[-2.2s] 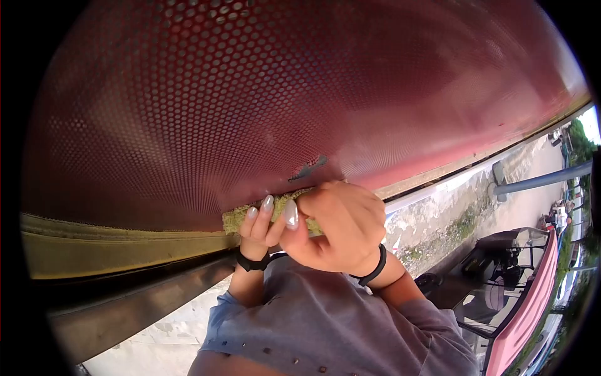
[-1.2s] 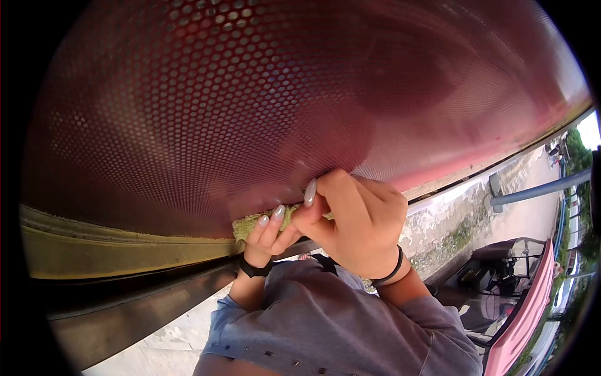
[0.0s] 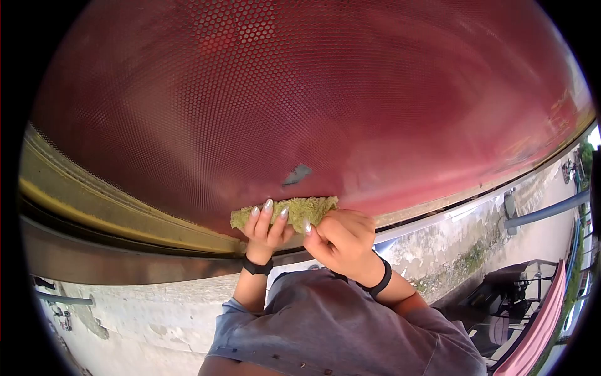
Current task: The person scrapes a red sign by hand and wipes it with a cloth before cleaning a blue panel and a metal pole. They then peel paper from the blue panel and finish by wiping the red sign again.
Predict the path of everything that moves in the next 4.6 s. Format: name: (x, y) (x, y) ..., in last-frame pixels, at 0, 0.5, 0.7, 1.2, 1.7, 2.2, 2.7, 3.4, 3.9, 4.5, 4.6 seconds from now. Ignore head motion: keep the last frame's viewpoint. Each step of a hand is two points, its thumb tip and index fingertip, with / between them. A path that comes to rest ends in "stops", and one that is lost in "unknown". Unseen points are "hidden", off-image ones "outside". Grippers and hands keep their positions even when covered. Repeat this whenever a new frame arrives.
green cloth: (289, 211) (321, 213) (362, 210) (415, 201) (417, 203) (422, 203) (335, 212) (317, 222) (313, 231) (381, 219) (407, 210)
left hand: (285, 219)/(286, 209) (308, 234)/(296, 220) (313, 181)/(277, 182) (287, 161)/(275, 177) (266, 170)/(274, 183) (262, 180)/(265, 196) (293, 179)/(284, 194) (270, 228)/(275, 235) (298, 216)/(284, 240) (302, 243)/(307, 246) (294, 242)/(299, 243)
right hand: (309, 228)/(321, 230) (333, 231)/(345, 207) (371, 208)/(386, 199) (426, 195)/(437, 185) (427, 196)/(436, 188) (431, 194)/(438, 185) (357, 226)/(348, 217) (334, 235)/(330, 228) (332, 242)/(324, 237) (397, 224)/(397, 219) (415, 221)/(417, 208)

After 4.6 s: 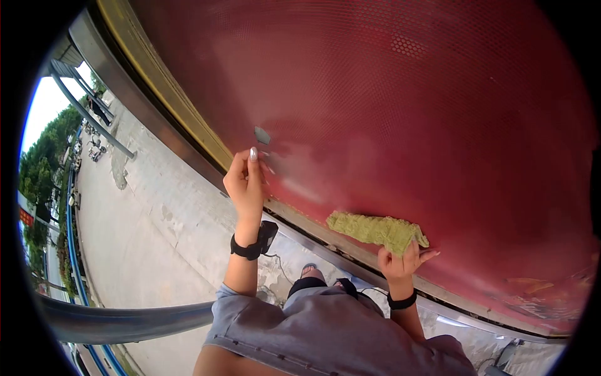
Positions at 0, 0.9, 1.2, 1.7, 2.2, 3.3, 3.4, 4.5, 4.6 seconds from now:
green cloth: (379, 229) (460, 278) (453, 272) (392, 243) (377, 248) (266, 186) (271, 185) (329, 218) (321, 207)
left hand: (253, 151)/(259, 160) (269, 166)/(264, 168) (255, 160)/(252, 169) (259, 158)/(256, 158) (258, 164)/(260, 167) (226, 173)/(231, 168) (229, 175)/(236, 172) (227, 184)/(232, 173) (223, 186)/(228, 173)
right hand: (382, 247)/(389, 235) (442, 272)/(472, 280) (431, 270)/(463, 277) (370, 240)/(397, 239) (347, 239)/(363, 228) (282, 203)/(285, 194) (290, 206)/(292, 198) (321, 234)/(328, 222) (304, 222)/(315, 212)

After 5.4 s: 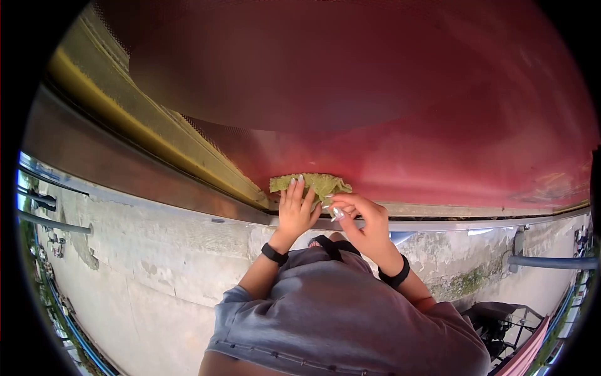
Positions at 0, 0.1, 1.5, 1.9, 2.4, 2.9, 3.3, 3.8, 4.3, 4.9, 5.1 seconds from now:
right hand: (343, 208)/(333, 198) (369, 176)/(336, 177) (347, 146)/(323, 138) (334, 139)/(341, 142) (341, 140)/(348, 149) (337, 145)/(347, 143) (347, 145)/(353, 150) (338, 141)/(349, 140) (369, 145)/(374, 147) (343, 135)/(357, 142) (393, 153)/(402, 174)

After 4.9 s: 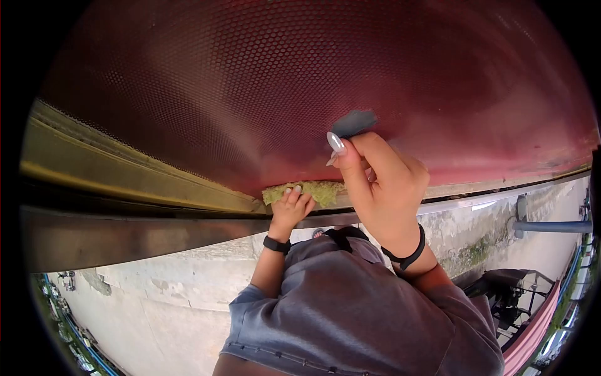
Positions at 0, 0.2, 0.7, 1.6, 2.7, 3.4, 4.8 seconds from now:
green cloth: (304, 192) (305, 191) (301, 189) (312, 182) (281, 177) (511, 154) (531, 156)
left hand: (311, 195)/(307, 195) (310, 195)/(306, 195) (309, 196)/(305, 190) (320, 195)/(319, 182) (307, 166)/(229, 167) (507, 170)/(520, 153) (529, 171)/(537, 165)
right hand: (335, 147)/(352, 153) (396, 164)/(407, 185) (339, 160)/(369, 162) (397, 206)/(397, 213) (413, 209)/(408, 216) (521, 216)/(524, 206) (545, 310)/(539, 314)

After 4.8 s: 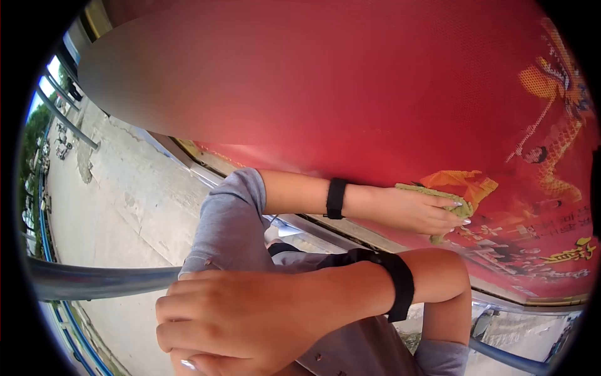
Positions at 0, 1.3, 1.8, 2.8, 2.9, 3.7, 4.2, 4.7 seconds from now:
green cloth: (441, 202) (425, 207) (332, 157) (371, 201) (371, 200) (422, 234) (415, 190) (460, 247)
left hand: (430, 224)/(450, 222) (417, 222)/(443, 225) (329, 157)/(329, 154) (412, 232)/(429, 224) (414, 232)/(429, 223) (417, 236)/(431, 222) (372, 190)/(374, 163) (432, 248)/(452, 235)
right hand: (199, 358)/(190, 346) (174, 360)/(171, 354) (428, 283)/(432, 277) (351, 217)/(353, 196) (348, 220)/(349, 200) (392, 249)/(407, 230) (393, 199)/(405, 178) (448, 245)/(459, 233)

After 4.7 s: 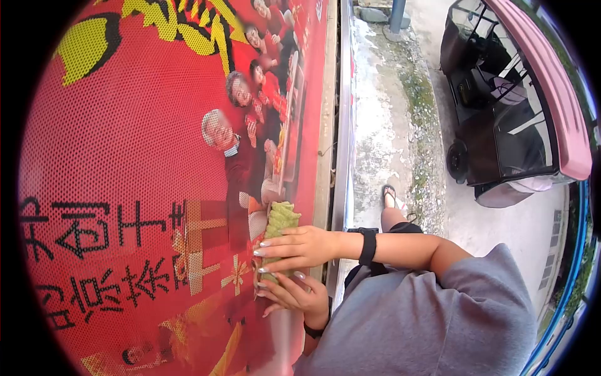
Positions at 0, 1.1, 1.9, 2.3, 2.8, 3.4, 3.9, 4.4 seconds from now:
green cloth: (279, 235) (307, 7) outside outside outside outside outside outside
left hand: (296, 274)/(270, 271) (361, 48)/(354, 34) outside outside outside outside outside outside
right hand: (284, 261)/(263, 267) (308, 18)/(298, 2) outside outside outside outside outside outside

